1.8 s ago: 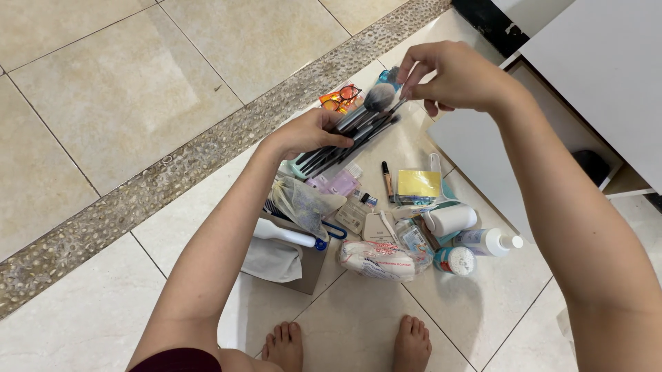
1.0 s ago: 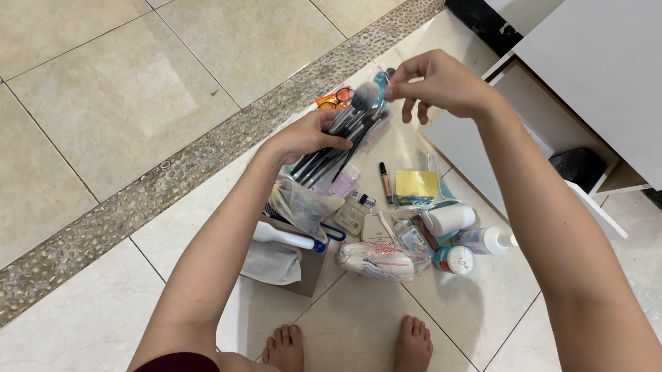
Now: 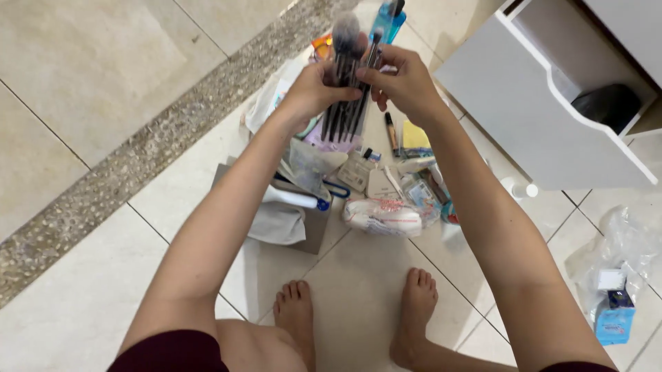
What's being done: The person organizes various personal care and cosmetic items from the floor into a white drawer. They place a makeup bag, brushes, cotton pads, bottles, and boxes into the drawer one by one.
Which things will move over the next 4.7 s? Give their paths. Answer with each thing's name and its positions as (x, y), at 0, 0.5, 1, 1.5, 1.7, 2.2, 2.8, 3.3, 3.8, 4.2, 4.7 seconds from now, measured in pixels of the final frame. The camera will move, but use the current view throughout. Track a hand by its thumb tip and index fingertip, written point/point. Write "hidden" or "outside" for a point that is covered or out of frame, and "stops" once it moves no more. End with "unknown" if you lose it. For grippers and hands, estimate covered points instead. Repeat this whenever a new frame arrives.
clear pouch of makeup brushes: (346, 83) (317, 93) (322, 88) (357, 97) (374, 107) (379, 99) (408, 120) (440, 116) (473, 122) (593, 140) (557, 124)
left hand: (357, 93)/(353, 82) (326, 103)/(321, 93) (330, 97)/(327, 87) (363, 107)/(362, 94) (382, 116)/(383, 102) (381, 22)/(382, 23) (392, 26)/(394, 34) (422, 43)/outside (455, 17)/(458, 23) (525, 108)/(527, 85) (517, 105)/(531, 92)
right hand: (362, 74)/(366, 74) (380, 233)/(366, 193) (378, 194)/(380, 191) (387, 106)/(387, 84) (391, 61)/(386, 49) (417, 24)/(409, 25) (484, 42)/(464, 44) (468, 47)/(482, 32) (496, 117)/(440, 133) (611, 149)/(593, 158) (562, 134)/(576, 111)

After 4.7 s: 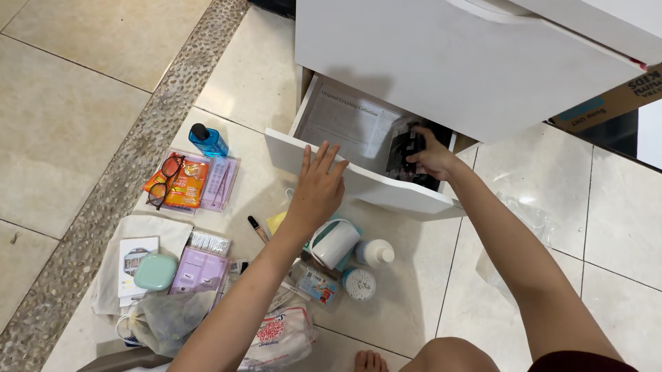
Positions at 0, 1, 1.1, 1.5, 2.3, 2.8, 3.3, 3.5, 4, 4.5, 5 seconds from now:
clear pouch of makeup brushes: (403, 153) (390, 147) (376, 142) stops
large purple eyelash case: (199, 273) (199, 273) (199, 273) (199, 273) (197, 258) (113, 293) (86, 299) (102, 272) (99, 245) stops
pink tweezers: (221, 182) (221, 182) (221, 182) (221, 182) (221, 182) (221, 182) (221, 182) (221, 182) (218, 170) (227, 224) (243, 229)
left hand: (340, 178)/(345, 163) (331, 186)/(343, 163) (316, 198)/(326, 173) (194, 272)/(191, 246) (178, 302)/(178, 290) (124, 250)/(164, 243) (111, 268)/(128, 249) (111, 256)/(125, 241) (103, 244)/(113, 233) (108, 247)/(119, 237) (108, 244)/(120, 234)
right hand: (411, 160)/(414, 133) (390, 162)/(370, 146) (384, 144)/(369, 131) (274, 229)/(256, 228) (231, 247)/(239, 233) (183, 294)/(170, 286) (178, 308)/(158, 298) (198, 245)/(188, 234) (227, 179)/(221, 178) (234, 226)/(240, 220) (221, 179)/(253, 165)

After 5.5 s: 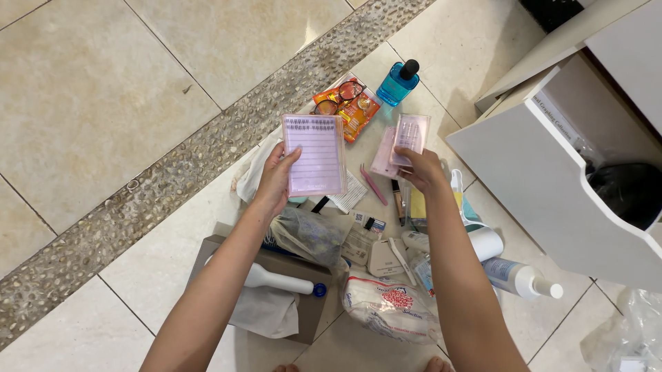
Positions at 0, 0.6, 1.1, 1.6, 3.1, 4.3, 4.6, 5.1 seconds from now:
large purple eyelash case: (314, 155) (332, 172) (326, 166) (305, 141) (560, 159) (506, 122) (519, 118) (525, 157)
small purple eyelash case: (410, 138) (376, 165) (349, 172) (304, 139) (593, 166) (613, 146) stops
small pink eyelash case: (388, 154) (340, 174) (318, 166) (320, 138) (568, 172) (571, 162) stops
left hand: (298, 149)/(302, 144) (333, 167)/(332, 156) (321, 160)/(323, 157) (299, 134)/(293, 131) (551, 158)/(521, 111) (547, 162)/(529, 125) stops
right hand: (397, 147)/(399, 146) (365, 170)/(362, 163) (363, 169)/(361, 167) (354, 138)/(366, 127) (584, 167)/(572, 167) (508, 146)/(532, 131) (520, 143)/(544, 127) (564, 143)/(559, 135)

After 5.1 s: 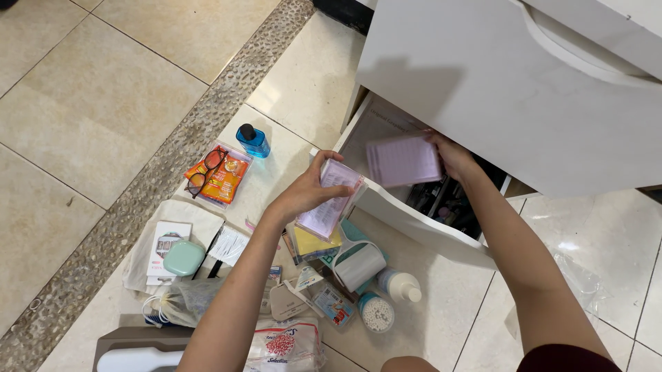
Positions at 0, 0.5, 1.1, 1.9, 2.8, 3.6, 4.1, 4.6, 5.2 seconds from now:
large purple eyelash case: (403, 160) (379, 162) (374, 136) stops
small purple eyelash case: (328, 198) (326, 196) (327, 198) (347, 171) (313, 151) (386, 140) (383, 126) stops
small pink eyelash case: (350, 196) (347, 195) (348, 196) (371, 171) (376, 141) (365, 151) stops
orange sachets: (218, 176) (218, 176) (218, 176) (218, 176) (218, 176) (218, 176) (218, 176) (218, 176) (234, 164)
dark-framed eyeglasses: (205, 170) (205, 170) (205, 170) (205, 170) (205, 170) (205, 170) (205, 170) (205, 170) (220, 156)
left hand: (350, 193)/(340, 157) (348, 192)/(340, 158) (348, 195)/(341, 160) (356, 150)/(343, 143) (297, 142)/(295, 136) (342, 132)/(333, 121) (220, 185)/(220, 178) (191, 211)/(167, 200) (246, 196)/(204, 155)
right hand: (427, 140)/(424, 132) (385, 153)/(379, 128) (375, 175)/(375, 143) (378, 172)/(366, 173) (378, 139)/(390, 126) (397, 160)/(389, 159) (381, 140)/(398, 121) (373, 192)/(363, 184) (254, 177)/(251, 173)

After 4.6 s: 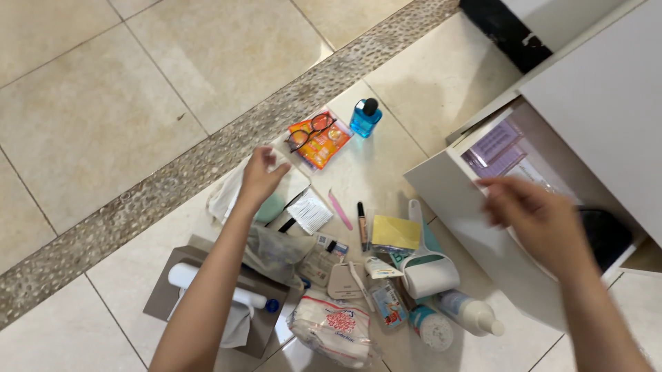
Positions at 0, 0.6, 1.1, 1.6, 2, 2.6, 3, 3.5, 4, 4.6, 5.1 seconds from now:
large purple eyelash case: (501, 152) (501, 152) (501, 152) (501, 152) (501, 152) (501, 152) (501, 152) (488, 152) (481, 151) stops
large purple eyelash case: hidden (336, 122) (342, 154) (381, 147) (465, 142) (354, 101) (388, 122) (522, 162) (537, 192) (536, 196) (518, 189)
orange sachets: (320, 141) (329, 137) (334, 147) (332, 145) (333, 157) stops
dark-framed eyeglasses: (310, 131) (318, 126) (319, 140) (325, 144) (324, 153) stops
left hand: (290, 165)/(270, 148) (332, 170)/(309, 120) (334, 169)/(310, 139) (343, 149)/(330, 139) (412, 167)/(417, 162) (322, 138)/(325, 127) (350, 151)/(354, 142) (502, 159)/(486, 155) (492, 174)/(476, 171) (475, 160)/(462, 167) (480, 161)/(475, 157)
right hand: (496, 202)/(483, 192) (340, 156)/(337, 152) (346, 163)/(345, 169) (402, 161)/(403, 163) (478, 168)/(463, 160) (347, 222)/(354, 185) (414, 162)/(407, 152) (556, 170)/(524, 176) (556, 194)/(554, 192) (551, 200)/(556, 191) (530, 201)/(552, 194)

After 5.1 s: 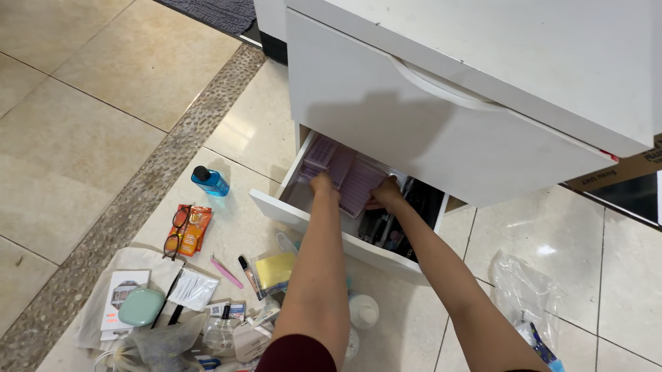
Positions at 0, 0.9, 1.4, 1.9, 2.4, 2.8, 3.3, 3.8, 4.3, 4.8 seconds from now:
large purple eyelash case: (357, 186) (334, 166) (333, 160) (325, 169) (325, 169) (325, 169) (325, 169) (325, 169) hidden hidden
blue perfume bottle: (210, 182) (210, 182) (210, 182) (210, 182) (210, 182) (210, 182) (210, 182) (211, 187) (166, 245) (174, 308)
left hand: (325, 171)/(324, 167) (318, 176)/(320, 180) (318, 173)/(302, 181) (227, 232)/(244, 207) (123, 340)/(124, 318) (152, 353)/(151, 319) (179, 287)/(176, 263) (182, 288)/(183, 266) (181, 295)/(177, 269) (167, 337)/(189, 288)
right hand: (371, 191)/(389, 175) (345, 172)/(347, 155) (341, 179)/(343, 161) (316, 229)/(313, 203) (200, 320)/(196, 303) (244, 283)/(240, 265) (218, 187)/(207, 149) (215, 194)/(209, 173) (171, 254)/(171, 196) (182, 317)/(175, 239)

